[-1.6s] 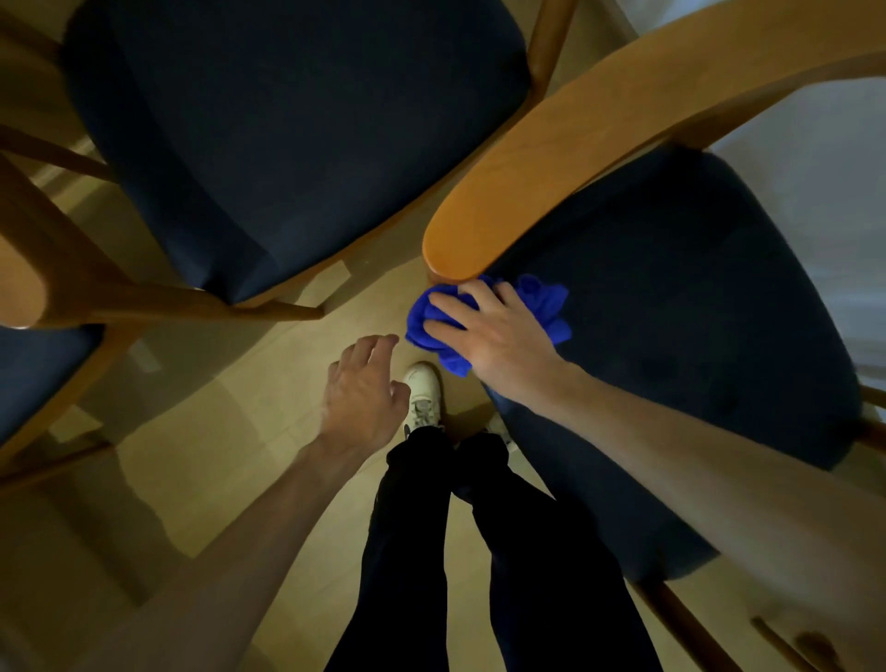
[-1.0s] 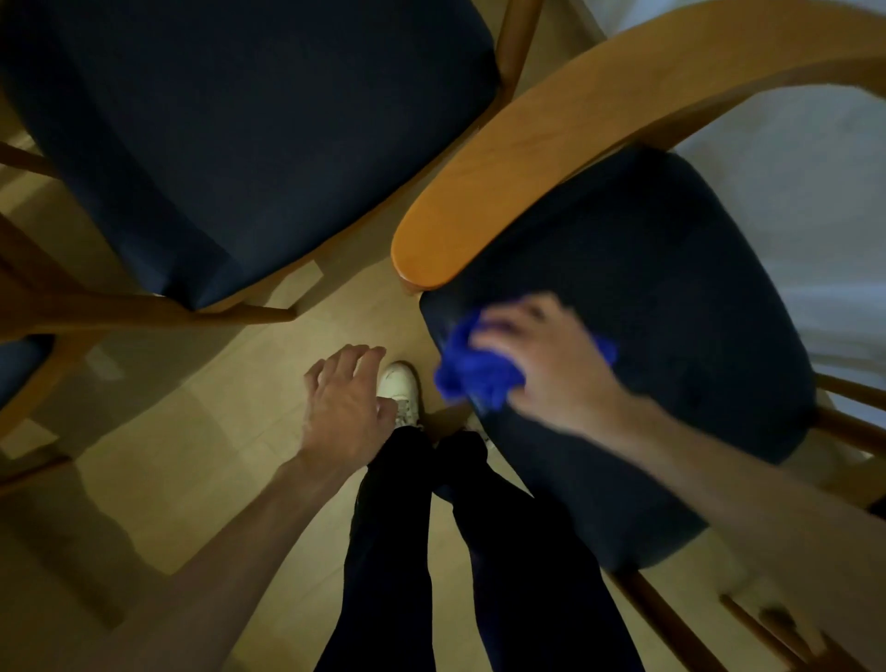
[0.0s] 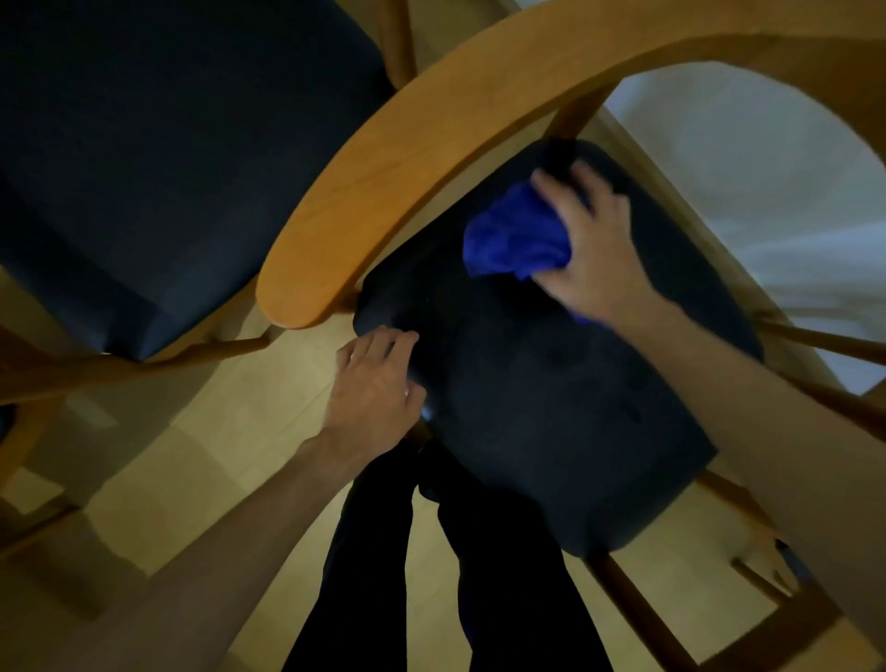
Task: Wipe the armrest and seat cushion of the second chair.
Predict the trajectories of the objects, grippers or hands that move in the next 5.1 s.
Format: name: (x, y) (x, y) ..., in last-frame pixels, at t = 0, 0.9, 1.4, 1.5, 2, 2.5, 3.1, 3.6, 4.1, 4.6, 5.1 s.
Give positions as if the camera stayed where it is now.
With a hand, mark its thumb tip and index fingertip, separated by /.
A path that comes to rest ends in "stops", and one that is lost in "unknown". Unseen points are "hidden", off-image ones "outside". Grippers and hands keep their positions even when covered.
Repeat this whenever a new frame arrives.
blue cleaning cloth: (526, 241) (500, 325) (425, 379) (431, 397) (538, 228) (435, 379) (513, 222) (440, 363) (479, 399) (682, 238) (478, 499)
left hand: (410, 384)/(410, 336) (349, 393)/(351, 351) (353, 386)/(352, 347) (355, 385)/(354, 346) (353, 385)/(348, 344) (366, 382)/(353, 345) (391, 385)/(375, 350) (337, 383)/(344, 348) (421, 358)/(429, 320) (495, 291)/(505, 253) (514, 281)/(525, 240)
right hand: (526, 271)/(540, 186) (497, 326)/(492, 262) (403, 428)/(387, 368) (412, 436)/(389, 384) (490, 224)/(536, 153) (421, 413)/(405, 358) (476, 227)/(498, 164) (441, 397)/(417, 333) (466, 433)/(463, 387) (667, 242)/(687, 187) (474, 528)/(440, 473)

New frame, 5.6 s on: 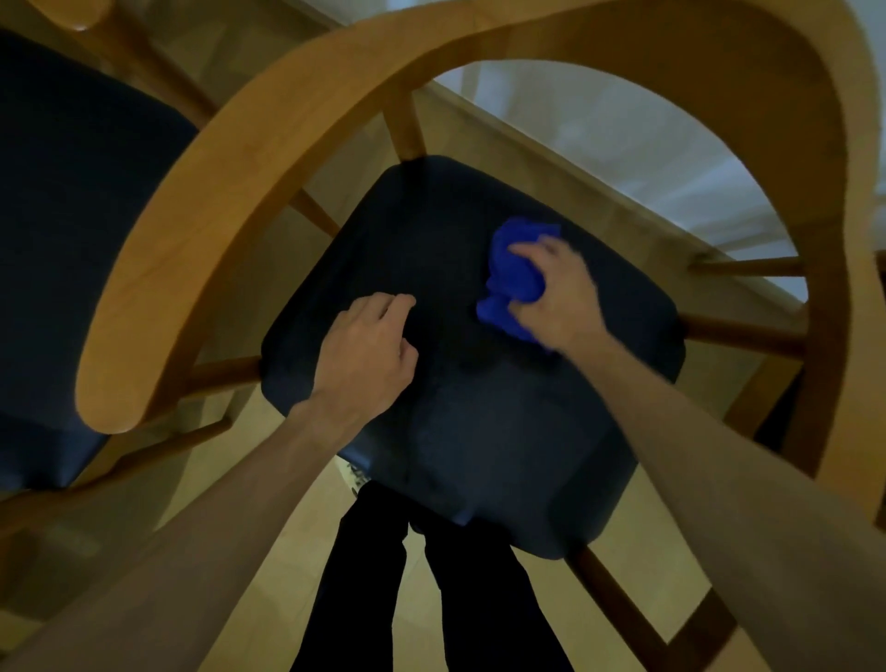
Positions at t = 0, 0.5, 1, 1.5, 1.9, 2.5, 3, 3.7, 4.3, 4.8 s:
blue cleaning cloth: (518, 277) (491, 481) (520, 419) (635, 347) (451, 465) (403, 456) (596, 442) (563, 394) (623, 402) (673, 397)
left hand: (404, 338)/(408, 298) (415, 413)/(423, 370) (461, 353)/(472, 310) (484, 370)/(504, 333) (405, 355)/(443, 325) (399, 390)/(439, 370) (474, 381)/(510, 360) (511, 324)/(552, 309) (518, 304)/(557, 290) (526, 280)/(565, 257)
right hand: (511, 313)/(514, 257) (498, 508)/(465, 454) (499, 457)/(507, 404) (621, 340)/(665, 310) (416, 485)/(453, 437) (366, 461)/(416, 427) (566, 432)/(614, 432) (529, 390)/(581, 372) (587, 398)/(652, 388) (651, 382)/(705, 372)

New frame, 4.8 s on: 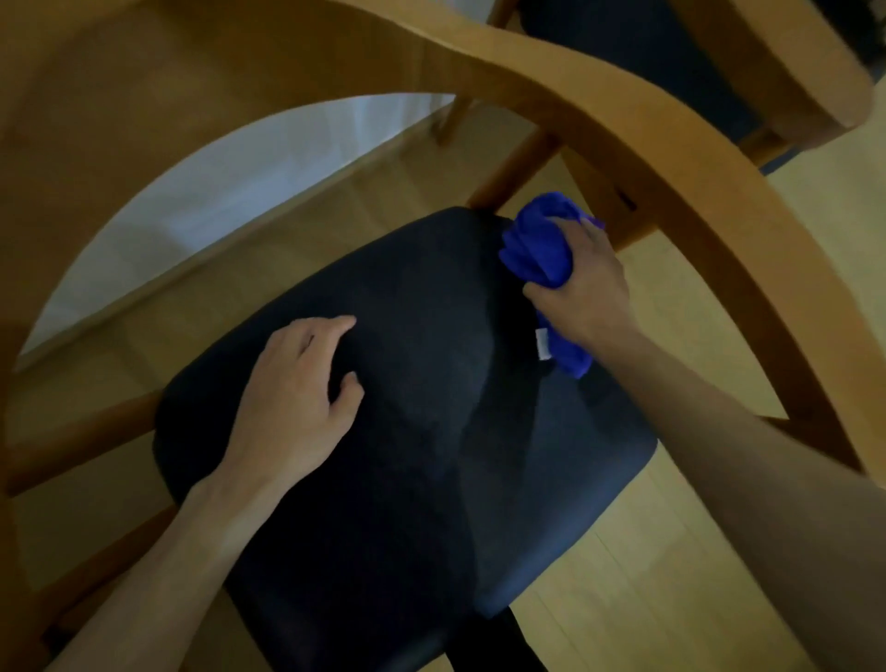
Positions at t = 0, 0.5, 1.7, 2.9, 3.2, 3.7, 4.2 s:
blue cleaning cloth: (550, 272) (422, 391) (335, 414) (411, 254) (288, 475) (591, 353) (610, 414)
left hand: (351, 374)/(347, 319) (315, 355)/(328, 303) (265, 356)/(252, 307) (220, 323)/(218, 272) (243, 333)/(245, 284) (474, 417)/(483, 361) (475, 491)/(482, 434)
right hand: (525, 285)/(540, 226) (423, 412)/(398, 351) (341, 459)/(310, 400) (385, 263)/(401, 198) (296, 537)/(256, 475) (568, 376)/(593, 312) (589, 460)/(635, 386)

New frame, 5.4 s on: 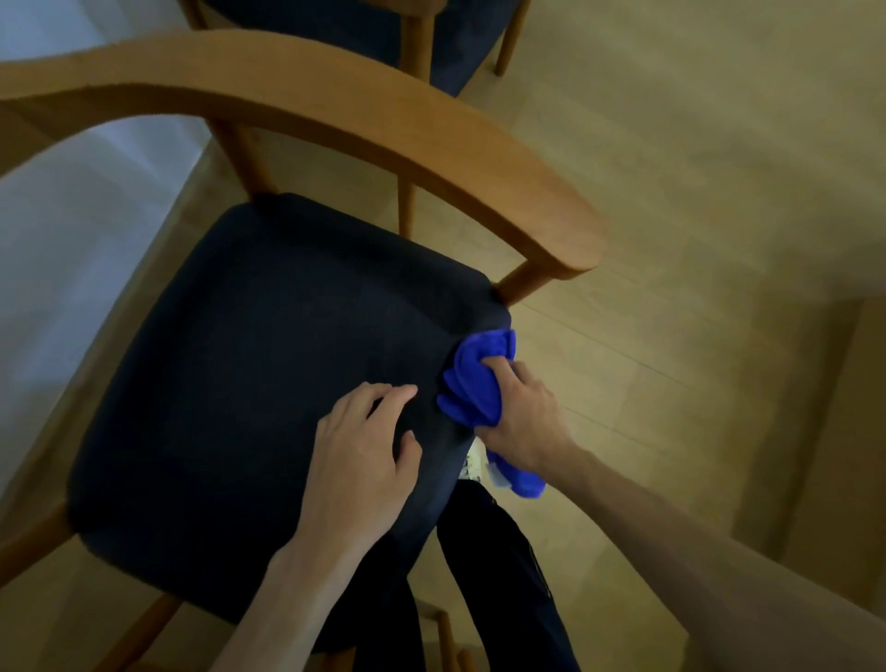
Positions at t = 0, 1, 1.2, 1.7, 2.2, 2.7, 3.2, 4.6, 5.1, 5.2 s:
blue cleaning cloth: (483, 394) (454, 501) (496, 366) (408, 529) (455, 334) (321, 583) (449, 278) (248, 501) (351, 250) (352, 256)
left hand: (409, 432)/(412, 384) (405, 479)/(401, 433) (385, 496)/(380, 450) (345, 495)/(340, 453) (334, 481)/(333, 444) (237, 553)/(232, 520) (242, 563)/(232, 527) (163, 606)/(142, 574) (162, 584)/(151, 559) (160, 585)/(149, 557)
right hand: (474, 423)/(481, 360) (463, 548)/(458, 488) (491, 402)/(513, 327) (417, 604)/(395, 526) (440, 369)/(448, 299) (329, 639)/(281, 580) (414, 279)/(433, 225) (243, 572)/(209, 510) (330, 265)/(331, 199) (323, 260)/(334, 199)

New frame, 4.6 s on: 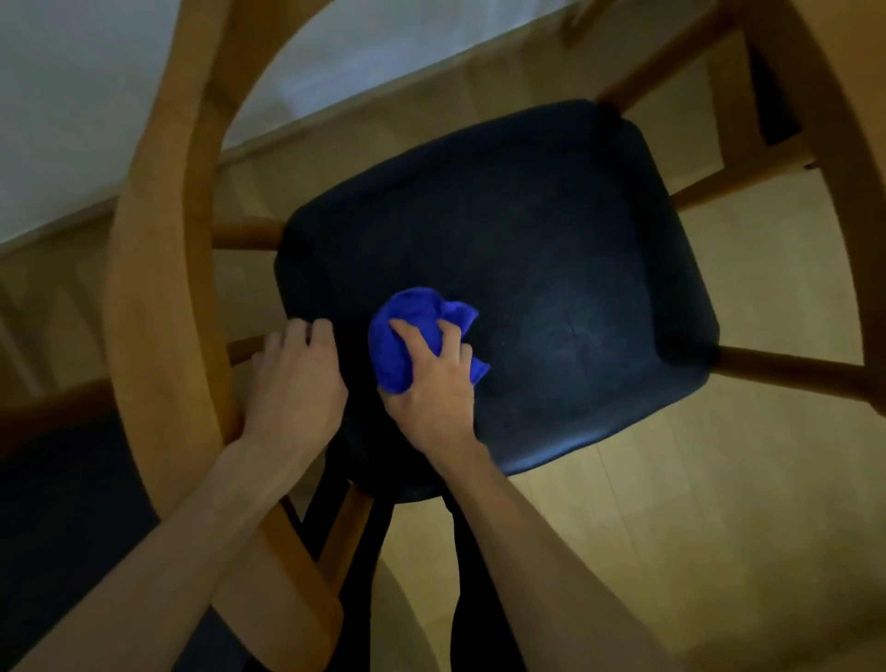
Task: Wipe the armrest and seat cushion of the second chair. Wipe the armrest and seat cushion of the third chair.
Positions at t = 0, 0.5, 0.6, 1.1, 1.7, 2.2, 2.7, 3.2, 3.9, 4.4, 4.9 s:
blue cleaning cloth: (419, 339) (668, 221) (655, 225) (378, 313) (336, 263) (573, 137) (367, 208) (550, 107) outside outside (871, 151)
wooden armchair with dark cushion: (498, 291) (498, 291) (498, 291) (498, 291) (498, 291) (498, 291) (498, 291) (498, 291) (477, 167) (472, 170) (462, 171)
left hand: (330, 362)/(327, 326) (344, 347)/(342, 321) (344, 348)/(343, 319) (313, 290)/(303, 240) (302, 252)/(285, 219) (325, 278)/(305, 220) (294, 195)/(294, 132) (363, 131)/(358, 70) (250, 331)/(121, 212) (260, 328)/(87, 212) (269, 336)/(123, 224)
right hand: (377, 386)/(390, 321) (642, 218)/(697, 165) (636, 208)/(689, 166) (365, 337)/(369, 264) (286, 305)/(291, 250) (540, 126)/(583, 70) (349, 237)/(344, 165) (513, 124)/(546, 15) (833, 206)/outside (800, 214)/outside (802, 230)/(880, 96)

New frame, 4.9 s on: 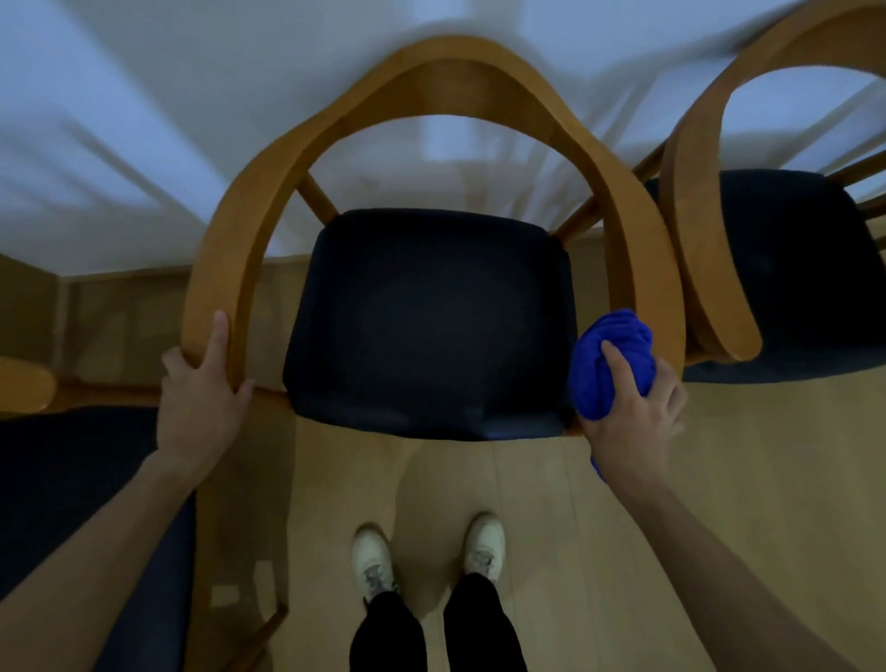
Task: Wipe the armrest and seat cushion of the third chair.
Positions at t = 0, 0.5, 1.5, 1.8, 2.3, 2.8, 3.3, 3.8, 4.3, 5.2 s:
blue cleaning cloth: (611, 371) (606, 337) (294, 424) (113, 502) outside outside outside outside outside (64, 403)
wooden armchair with dark cushion: (433, 316) (437, 302) (463, 276) stops
left hand: (257, 380)/(214, 305) (266, 382)/(224, 315) (156, 626)/(109, 574) outside outside outside outside outside outside outside
right hand: (582, 407)/(611, 345) (587, 371)/(602, 306) (305, 469)/(262, 398) (130, 550)/(65, 483) outside outside outside outside outside (78, 409)/(79, 387)

